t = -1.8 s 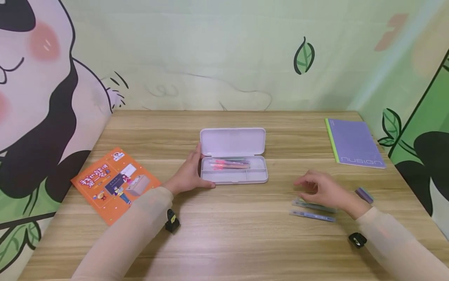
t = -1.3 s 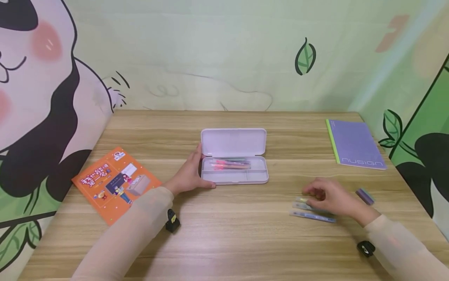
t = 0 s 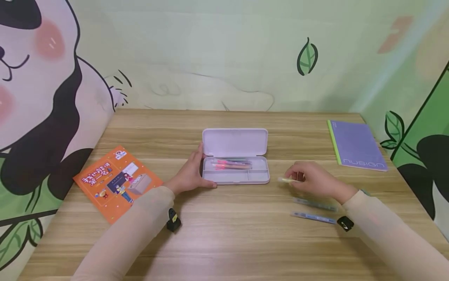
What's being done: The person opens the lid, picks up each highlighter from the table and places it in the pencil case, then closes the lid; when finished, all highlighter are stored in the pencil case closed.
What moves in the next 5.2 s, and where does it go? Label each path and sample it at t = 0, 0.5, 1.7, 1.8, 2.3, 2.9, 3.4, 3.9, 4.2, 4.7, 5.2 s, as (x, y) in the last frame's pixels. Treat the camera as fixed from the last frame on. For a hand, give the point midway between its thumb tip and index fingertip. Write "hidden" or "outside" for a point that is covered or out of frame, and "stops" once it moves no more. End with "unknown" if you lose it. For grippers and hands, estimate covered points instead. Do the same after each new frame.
yellow highlighter: (296, 183) (272, 166) (240, 160) stops
gray-green highlighter: (315, 205) (315, 205) (315, 205) (315, 205) (315, 205) (315, 205) (315, 205) (315, 205) (314, 204) (313, 202) (295, 187)
right hand: (280, 178) (256, 164) (229, 155) (231, 155) (243, 158) (264, 166) (283, 182) (297, 196) (301, 200) (299, 197) (285, 184)

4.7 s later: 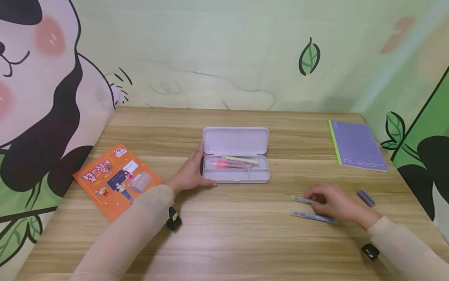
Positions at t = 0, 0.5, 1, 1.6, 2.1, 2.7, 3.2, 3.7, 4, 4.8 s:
gray-green highlighter: (313, 202) (295, 187) (270, 172) (243, 166) (228, 172) (226, 176) stops
right hand: (299, 197) (285, 184) (268, 170) (239, 164) (224, 167) (226, 164) (248, 165) (274, 175) (287, 188) (297, 210)

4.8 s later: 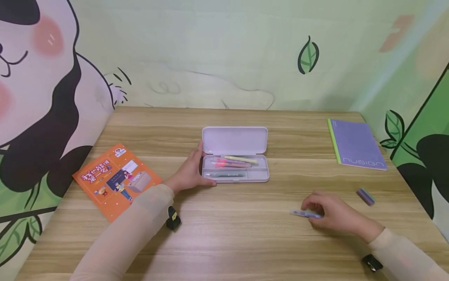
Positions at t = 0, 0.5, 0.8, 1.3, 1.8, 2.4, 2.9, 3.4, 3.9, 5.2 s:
blue highlighter: (313, 215) (306, 209) (290, 197) (262, 175) (235, 164) (226, 171) stops
left hand: (208, 160) (208, 160) (208, 160) (208, 160) (208, 159) (208, 159) (208, 159) (208, 159) (208, 160) (205, 146)
right hand: (296, 209) (290, 203) (278, 194) (257, 174) (233, 161) (217, 169) (222, 169) (237, 169) (254, 164) (259, 144)

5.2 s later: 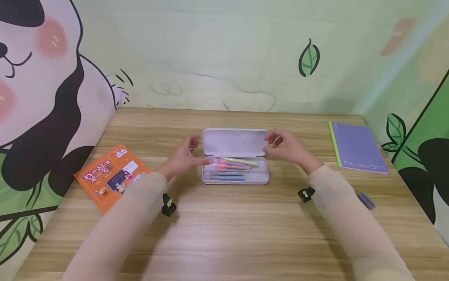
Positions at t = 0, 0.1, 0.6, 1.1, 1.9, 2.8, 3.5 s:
pale lavender hinged pencil case: (236, 163) (236, 163) (236, 163) (236, 162) (237, 170) (239, 178) (238, 178)
left hand: (206, 148) (205, 144) (208, 131) (217, 129) (227, 149) (227, 177) (227, 184)
right hand: (259, 146) (259, 143) (258, 128) (252, 130) (247, 148) (245, 177) (245, 185)

